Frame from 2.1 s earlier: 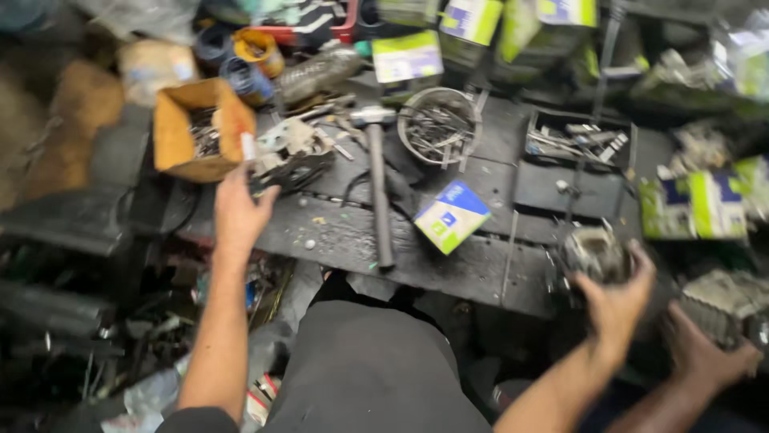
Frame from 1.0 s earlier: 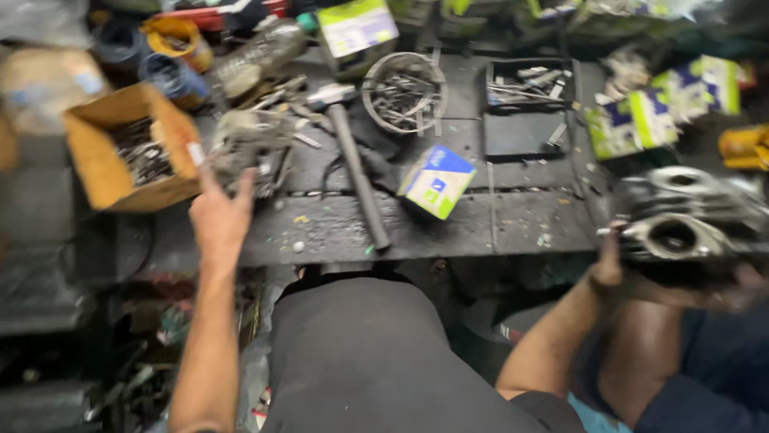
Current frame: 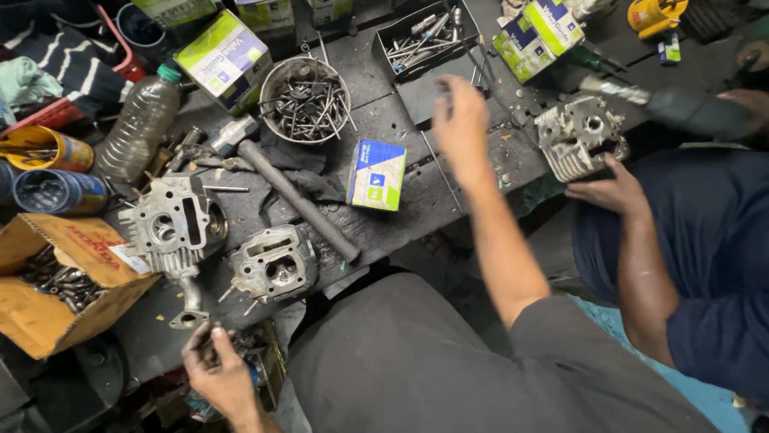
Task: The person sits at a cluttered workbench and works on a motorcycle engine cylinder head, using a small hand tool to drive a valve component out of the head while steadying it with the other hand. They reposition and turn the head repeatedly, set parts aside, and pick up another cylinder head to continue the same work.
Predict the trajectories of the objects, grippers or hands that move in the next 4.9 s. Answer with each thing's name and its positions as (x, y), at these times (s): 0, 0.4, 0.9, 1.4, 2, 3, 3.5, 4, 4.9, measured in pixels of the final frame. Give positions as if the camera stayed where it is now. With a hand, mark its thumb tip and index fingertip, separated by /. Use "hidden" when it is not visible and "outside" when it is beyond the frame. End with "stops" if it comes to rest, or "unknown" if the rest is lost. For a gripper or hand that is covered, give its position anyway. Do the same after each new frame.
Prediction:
small metal cylinder head with two studs: (274, 263) (274, 263) (274, 263) (274, 263) (263, 209) (289, 196) (290, 202) (277, 194) (278, 188)
steel engine valve: hidden hidden (317, 198) (324, 148) (358, 193) (317, 205) (316, 211) (312, 209) (305, 205)
left hand: (218, 327)/(208, 321) (222, 299)/(205, 289) (245, 227)/(282, 201) (266, 258)/(254, 265) (258, 206)/(241, 200) (324, 246)/(323, 242) (322, 248)/(324, 240) (310, 239)/(314, 235) (313, 234)/(307, 233)
right hand: (427, 106)/(426, 85) (452, 60)/(454, 49) (356, 194)/(355, 188) (336, 165)/(337, 153) (362, 185)/(347, 169) (324, 218)/(315, 202) (332, 227)/(313, 213) (318, 220)/(302, 201) (316, 215)/(304, 198)

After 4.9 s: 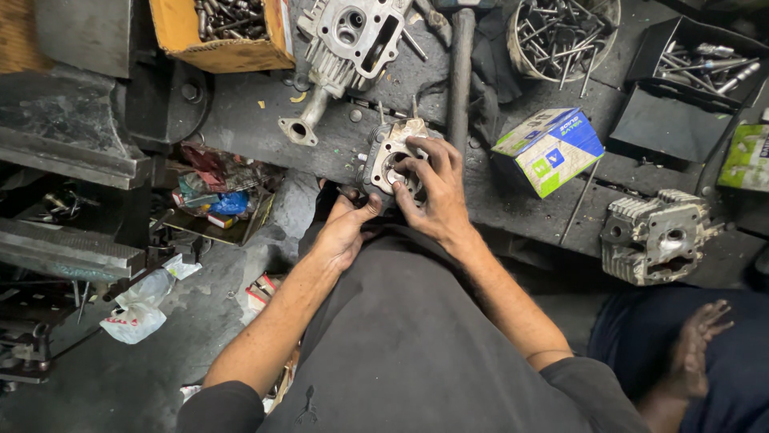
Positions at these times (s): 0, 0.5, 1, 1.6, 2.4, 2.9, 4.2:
small metal cylinder head with two studs: (399, 159) (400, 156) (402, 157) (402, 159) (406, 159) (406, 148) (424, 161)
steel engine valve: (396, 172) (399, 172) (402, 173) (403, 174) (418, 113) (424, 120) (429, 161)
left hand: (380, 194)/(371, 181) (385, 193)/(377, 181) (388, 194)/(381, 179) (389, 195)/(386, 180) (389, 184)/(393, 172) (366, 166)/(344, 149) (366, 177)/(362, 173)
right hand: (397, 186)/(402, 168) (401, 186)/(406, 168) (404, 185)/(409, 167) (405, 185)/(410, 167) (412, 126)/(415, 108) (431, 148)/(442, 113) (427, 164)/(443, 161)

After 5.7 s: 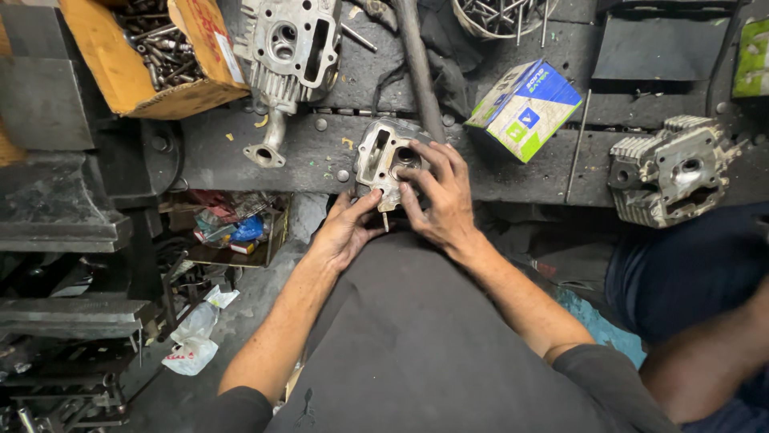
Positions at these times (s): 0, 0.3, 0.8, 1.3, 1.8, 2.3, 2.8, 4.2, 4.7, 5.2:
left hand: (374, 194)/(371, 177) (374, 194)/(370, 176) (375, 194)/(374, 178) (376, 194)/(376, 180) (379, 194)/(376, 177) (379, 192)/(377, 173) (381, 190)/(385, 176) (365, 211)/(363, 193) (368, 197)/(364, 181) (368, 198)/(364, 181)
right hand: (403, 187)/(402, 172) (399, 184)/(404, 163) (400, 182)/(404, 164) (401, 183)/(405, 166) (403, 180)/(408, 163) (406, 175)/(411, 159) (544, 105)/(577, 93) (391, 179)/(403, 169) (393, 187)/(393, 168) (394, 183)/(398, 162)

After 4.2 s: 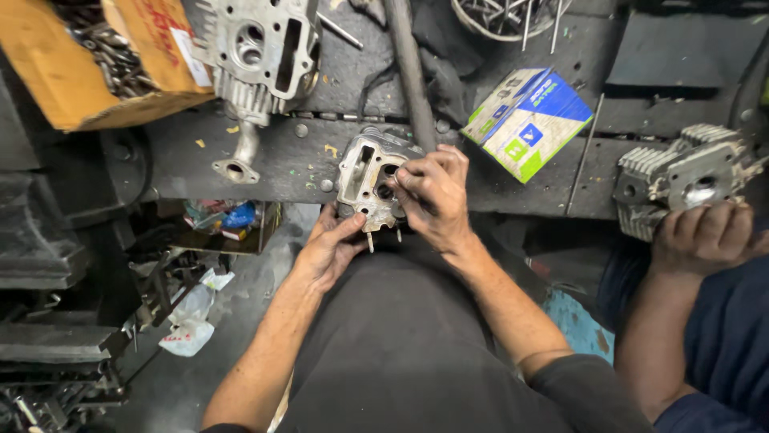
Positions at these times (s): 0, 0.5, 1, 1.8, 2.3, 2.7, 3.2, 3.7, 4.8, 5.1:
small metal cylinder head with two studs: (376, 178) (378, 169) (377, 170) (377, 168) (377, 165) (387, 156) (383, 161) (374, 166) (343, 279) (343, 279)
steel engine valve: (393, 177) (392, 185) (390, 193) (390, 189) (388, 183) (378, 177) (360, 168) stops
dark grey rag: (442, 66) (442, 66) (442, 66) (442, 66) (442, 66) (442, 66) (442, 66) (442, 66) (440, 35) (413, 29)
left hand: (360, 217)/(359, 192) (363, 202)/(360, 180) (364, 203)/(360, 180) (365, 203)/(360, 180) (369, 196)/(374, 174) (372, 188)/(356, 168) (312, 166)/(309, 152) (335, 192)/(327, 157) (365, 54)/(424, 13) outside
right hand: (388, 186)/(401, 179) (390, 195)/(390, 175) (391, 191)/(395, 169) (390, 192)/(396, 171) (390, 180)/(403, 160) (432, 125)/(439, 105) (426, 139)/(438, 103) (419, 157)/(419, 141) (429, 23)/(440, 6) (422, 37)/outside

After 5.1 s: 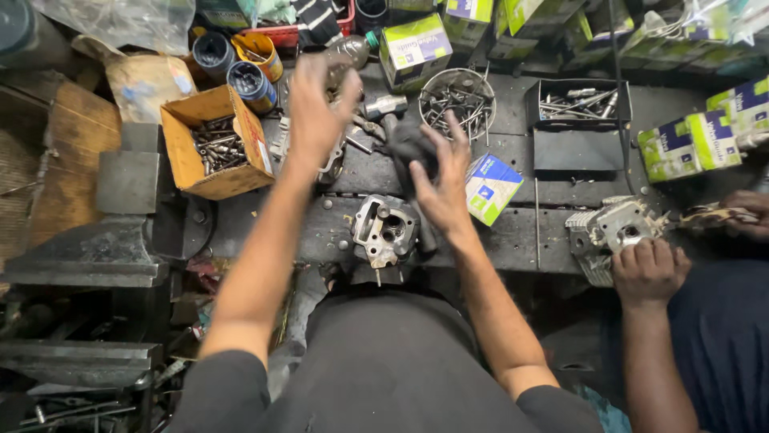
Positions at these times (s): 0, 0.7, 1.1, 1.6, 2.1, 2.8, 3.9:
steel engine valve: (383, 214) (383, 214) (389, 219) (397, 225) (404, 231) (323, 191) hidden
black cloth with white stripes: (317, 19) (358, 22) (447, 145) (528, 202) (494, 222) (451, 246) (419, 201)
dark grey rag: (412, 150) (402, 166) stops
left hand: (364, 70)/(349, 57) (362, 7)/outside (482, 209)/(479, 154) (388, 235)/(390, 212) (399, 251)/(407, 231) (312, 214)/(313, 184) (422, 255)/(425, 255)
right hand: (417, 164)/(423, 137) (456, 210)/(449, 192) (478, 196)/(464, 144) (586, 180)/(537, 178) (420, 241)/(408, 236) (470, 221)/(459, 221) (443, 220)/(427, 223)

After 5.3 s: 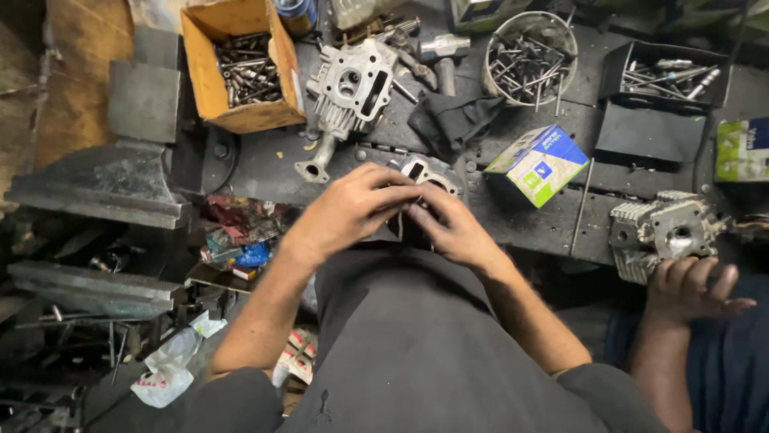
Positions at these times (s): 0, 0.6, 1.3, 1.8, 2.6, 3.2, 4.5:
small metal cylinder head with two studs: (423, 183) (423, 183) (423, 183) (423, 183) (415, 206) (418, 201) (418, 200)
steel engine valve: hidden (393, 232) (273, 241) (337, 241) (424, 208) (429, 202) hidden
black cloth with white stripes: (408, 229) (412, 260) (394, 18) outside hidden hidden hidden
left hand: (404, 213)/(420, 189) (393, 252)/(400, 229) (258, 263)/(241, 234) (347, 263)/(336, 239) (394, 239)/(390, 225) (397, 235)/(390, 216) (399, 234)/(391, 221)
right hand: (411, 212)/(404, 196) (411, 241)/(400, 246) outside (370, 263)/(329, 217) (424, 214)/(438, 205) (426, 230)/(433, 201) (423, 224)/(429, 206)

